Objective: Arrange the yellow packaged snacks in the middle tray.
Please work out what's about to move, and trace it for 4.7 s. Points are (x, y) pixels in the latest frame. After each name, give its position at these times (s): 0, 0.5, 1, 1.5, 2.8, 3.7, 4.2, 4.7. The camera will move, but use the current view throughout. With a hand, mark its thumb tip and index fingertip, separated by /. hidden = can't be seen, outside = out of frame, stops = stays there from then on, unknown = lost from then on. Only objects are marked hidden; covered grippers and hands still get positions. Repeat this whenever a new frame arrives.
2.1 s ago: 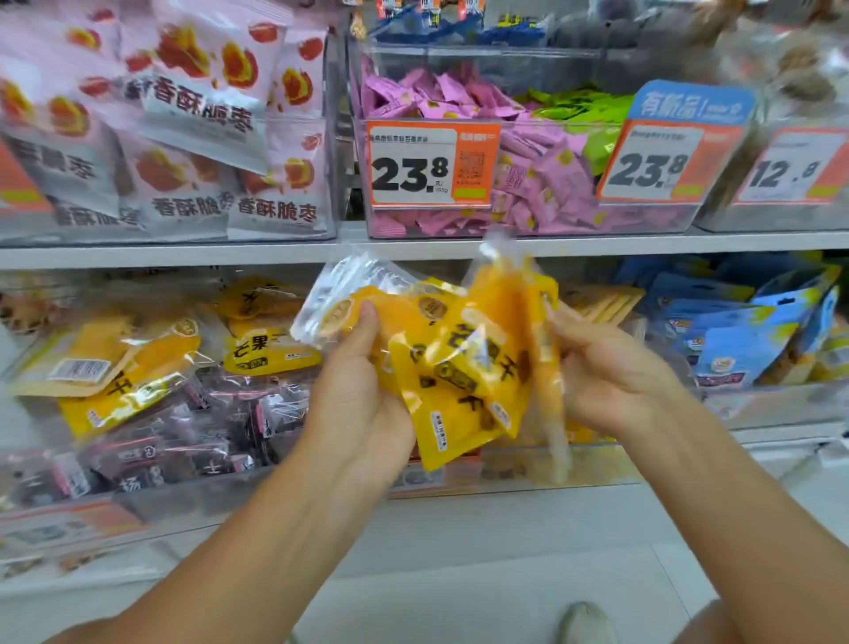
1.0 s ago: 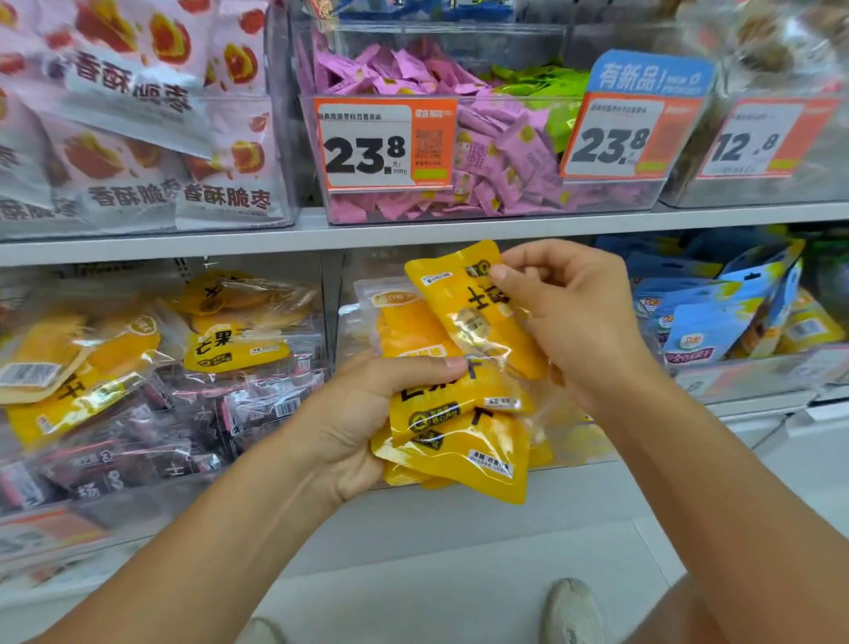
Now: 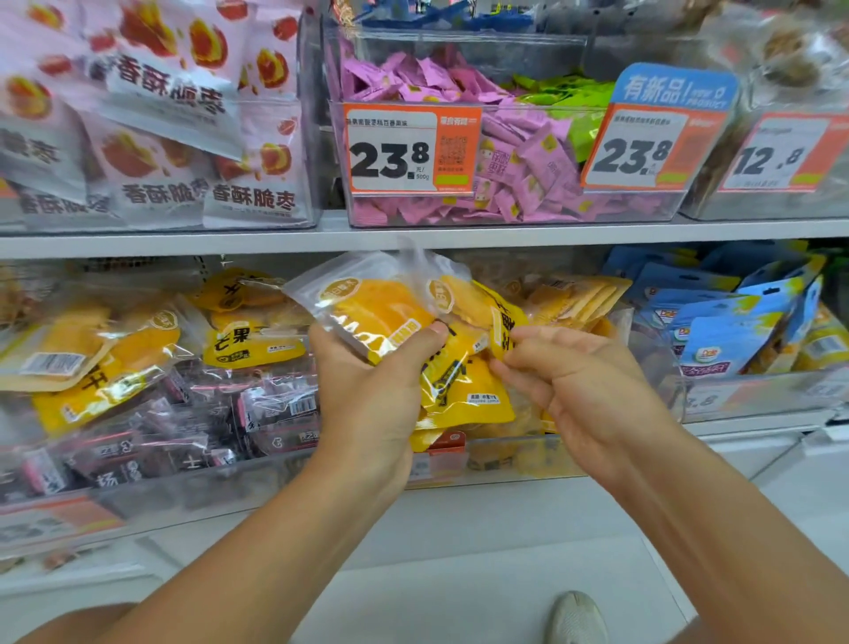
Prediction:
bunch of yellow dried mango packets: (405, 352) (411, 349) (443, 354) (529, 342) (673, 269) (539, 331) (503, 361) (502, 350)
yellow dried mango packet: (467, 308) (466, 303) (503, 318) (553, 318) hidden hidden hidden hidden
left hand: (444, 326)/(378, 311) (463, 337)/(398, 302) (500, 344)/(437, 295) (608, 321)/(526, 289) (560, 422)/(509, 339) (515, 431)/(490, 392) (519, 427)/(488, 313) (500, 337)/(468, 287)
right hand: (501, 354)/(504, 336) (488, 333)/(512, 310) (504, 334)/(515, 348) (556, 343)/(544, 293) (634, 305)/(663, 248) (541, 389)/(530, 328) (531, 402)/(500, 356) (535, 397)/(505, 372)

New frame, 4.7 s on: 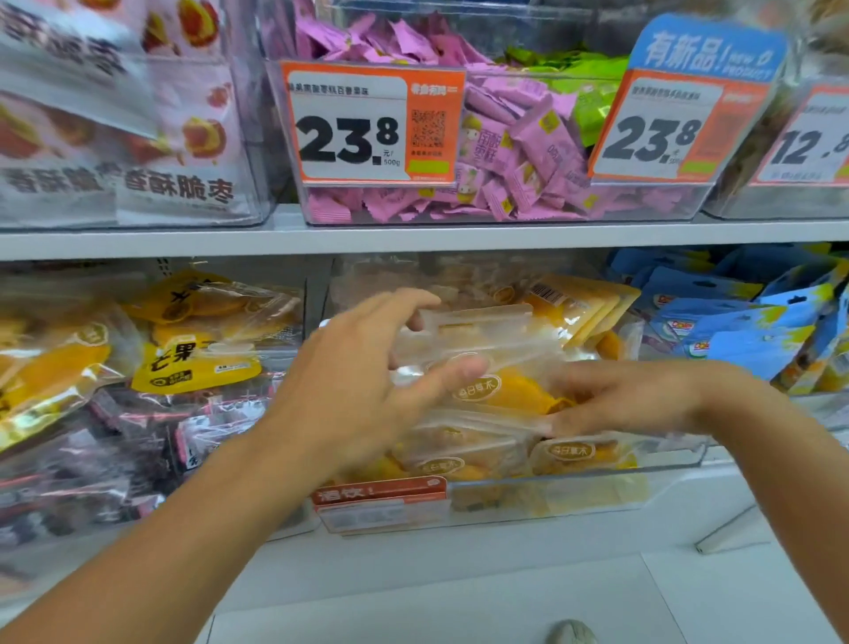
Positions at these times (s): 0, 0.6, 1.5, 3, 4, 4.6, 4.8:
bunch of yellow dried mango packets: (491, 376) (478, 385) (485, 379) (476, 356) (456, 364) stops
left hand: (488, 366)/(451, 299) (387, 312)/(376, 305) (470, 347)/(455, 344) (482, 472)/(453, 381) (395, 479)/(368, 448) (445, 551)/(458, 422) (456, 542)/(457, 428)
right hand: (531, 432)/(495, 398) (501, 393)/(486, 343) (488, 366)/(498, 361) (498, 380)/(538, 398) (476, 418)/(466, 411) (571, 439)/(587, 438) (523, 451)/(550, 444)

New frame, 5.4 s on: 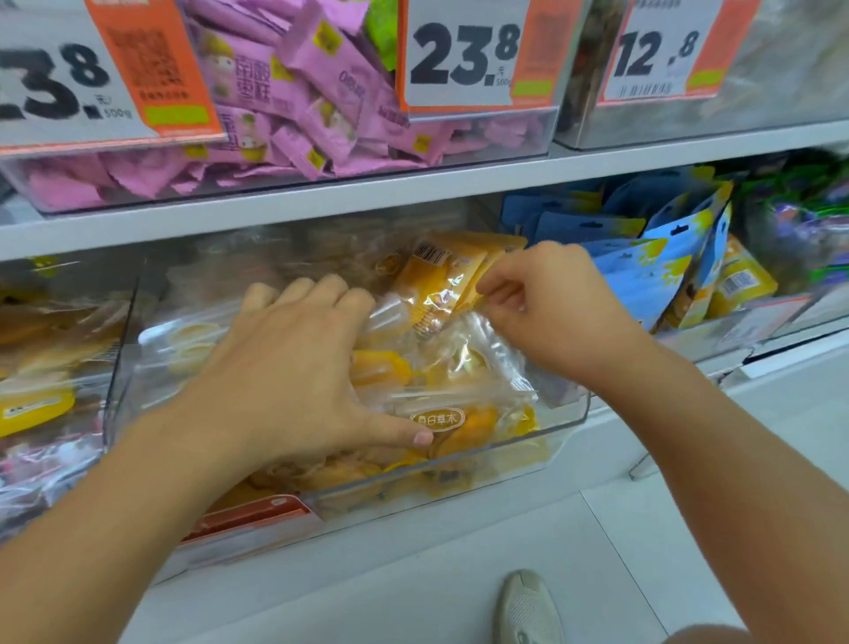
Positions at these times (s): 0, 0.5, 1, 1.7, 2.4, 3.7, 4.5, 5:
clear-topped yellow mango packet: (471, 359) (439, 348) (432, 352) (408, 322) (315, 330) (318, 342) (321, 338) (295, 333)
left hand: (447, 433)/(377, 332) (401, 483)/(371, 420) (407, 455)/(369, 416) (424, 434)/(378, 331) (347, 382)/(303, 324) (262, 326)/(276, 305) (249, 321)/(252, 351) (263, 346)/(271, 334)
right hand: (490, 307)/(474, 302) (436, 304)/(473, 307) (433, 387)/(474, 335) (427, 336)/(437, 322) (330, 351)/(361, 331) (331, 358)/(345, 365) (321, 325)/(300, 286) (315, 324)/(315, 321)

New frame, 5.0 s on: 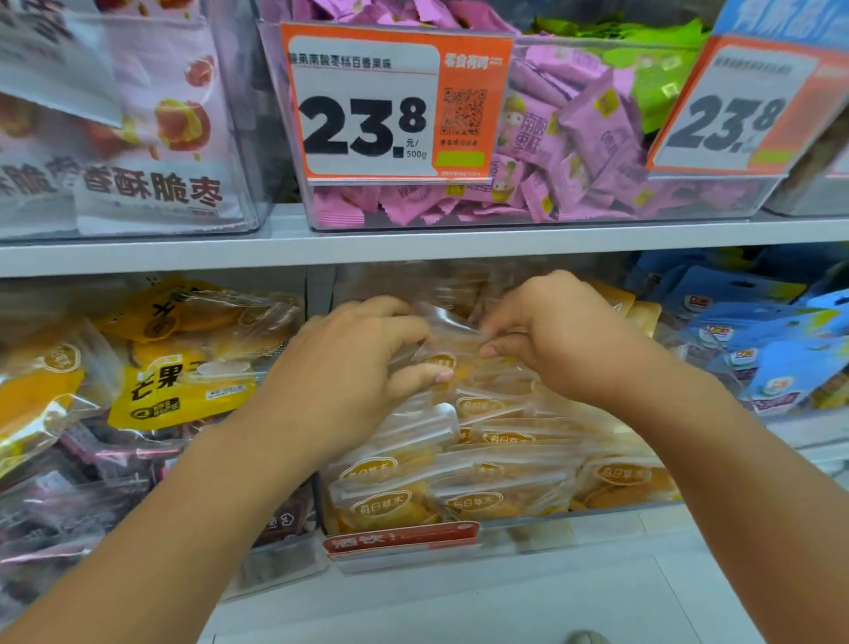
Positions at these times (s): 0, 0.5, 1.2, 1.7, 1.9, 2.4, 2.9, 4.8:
clear-topped yellow mango packet: (454, 356) (480, 381) (480, 381) (480, 381) hidden hidden hidden hidden
clear-topped yellow mango packet: hidden (525, 331) (526, 340) (500, 356) (512, 354) hidden hidden hidden
bunch of yellow dried mango packets: hidden hidden hidden hidden hidden (641, 328) (641, 328) (618, 349)
left hand: (455, 369)/(439, 355) (425, 361)/(399, 365) (402, 335)/(355, 357) (480, 325)/(429, 290) (516, 355)/(488, 301) (542, 340)/(529, 305) (513, 340)/(502, 347) (610, 431)/(576, 453)
right hand: (476, 350)/(473, 347) (580, 324)/(570, 324) (547, 339)/(578, 337) (526, 380)/(509, 364) (520, 380)/(481, 339) (632, 418)/(629, 423) (644, 387)/(596, 392) (608, 412)/(626, 418)

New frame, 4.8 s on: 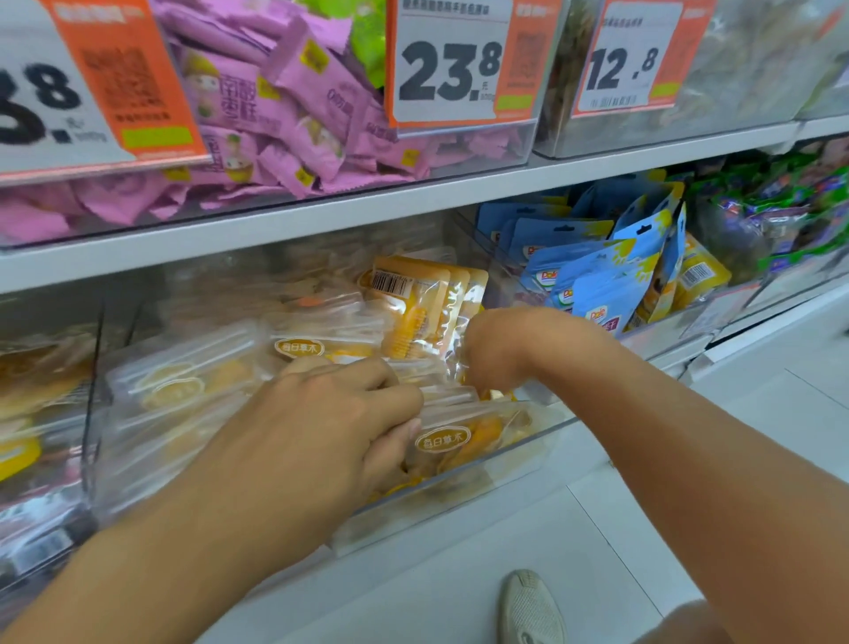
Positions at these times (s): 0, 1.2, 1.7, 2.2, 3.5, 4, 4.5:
bunch of yellow dried mango packets: (444, 312) (498, 276) (524, 341) (457, 383) (56, 528) (254, 408) (432, 550)
yellow dried mango packet: hidden (498, 246) (518, 211) (697, 56) (498, 434) (350, 480) (465, 516)
left hand: (415, 400)/(397, 428) (420, 409)/(422, 361) (437, 454)/(402, 320) (475, 374)/(439, 310) (196, 471)/(119, 351) (281, 425)/(295, 396) (462, 506)/(476, 451)
right hand: (458, 374)/(479, 375) (500, 339)/(528, 328) (548, 350)/(568, 354) (532, 261)/(542, 251) (593, 553)/(509, 339) (406, 355)/(397, 351) (397, 334)/(444, 304)

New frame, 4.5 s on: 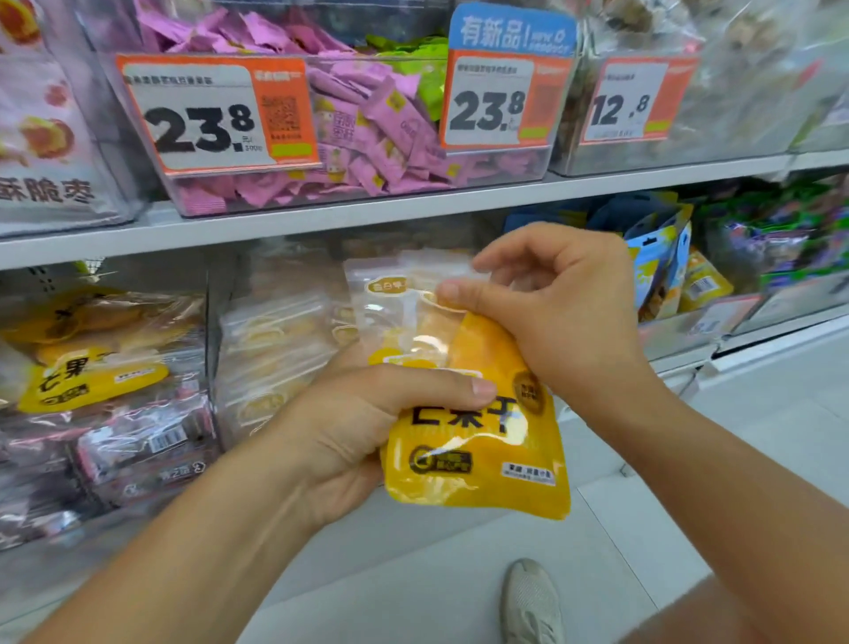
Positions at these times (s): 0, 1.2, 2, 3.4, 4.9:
bunch of yellow dried mango packets: (458, 385) (598, 251) (579, 240) (443, 335) (463, 339)
left hand: (476, 395)/(488, 358) (429, 248)/(436, 216) (473, 334)/(431, 358) (391, 307)/(385, 316) (424, 378)/(428, 336)
right hand: (439, 284)/(472, 268) (575, 239)/(561, 227) (545, 257)/(548, 230) (468, 308)/(491, 318) (497, 362)/(502, 347)

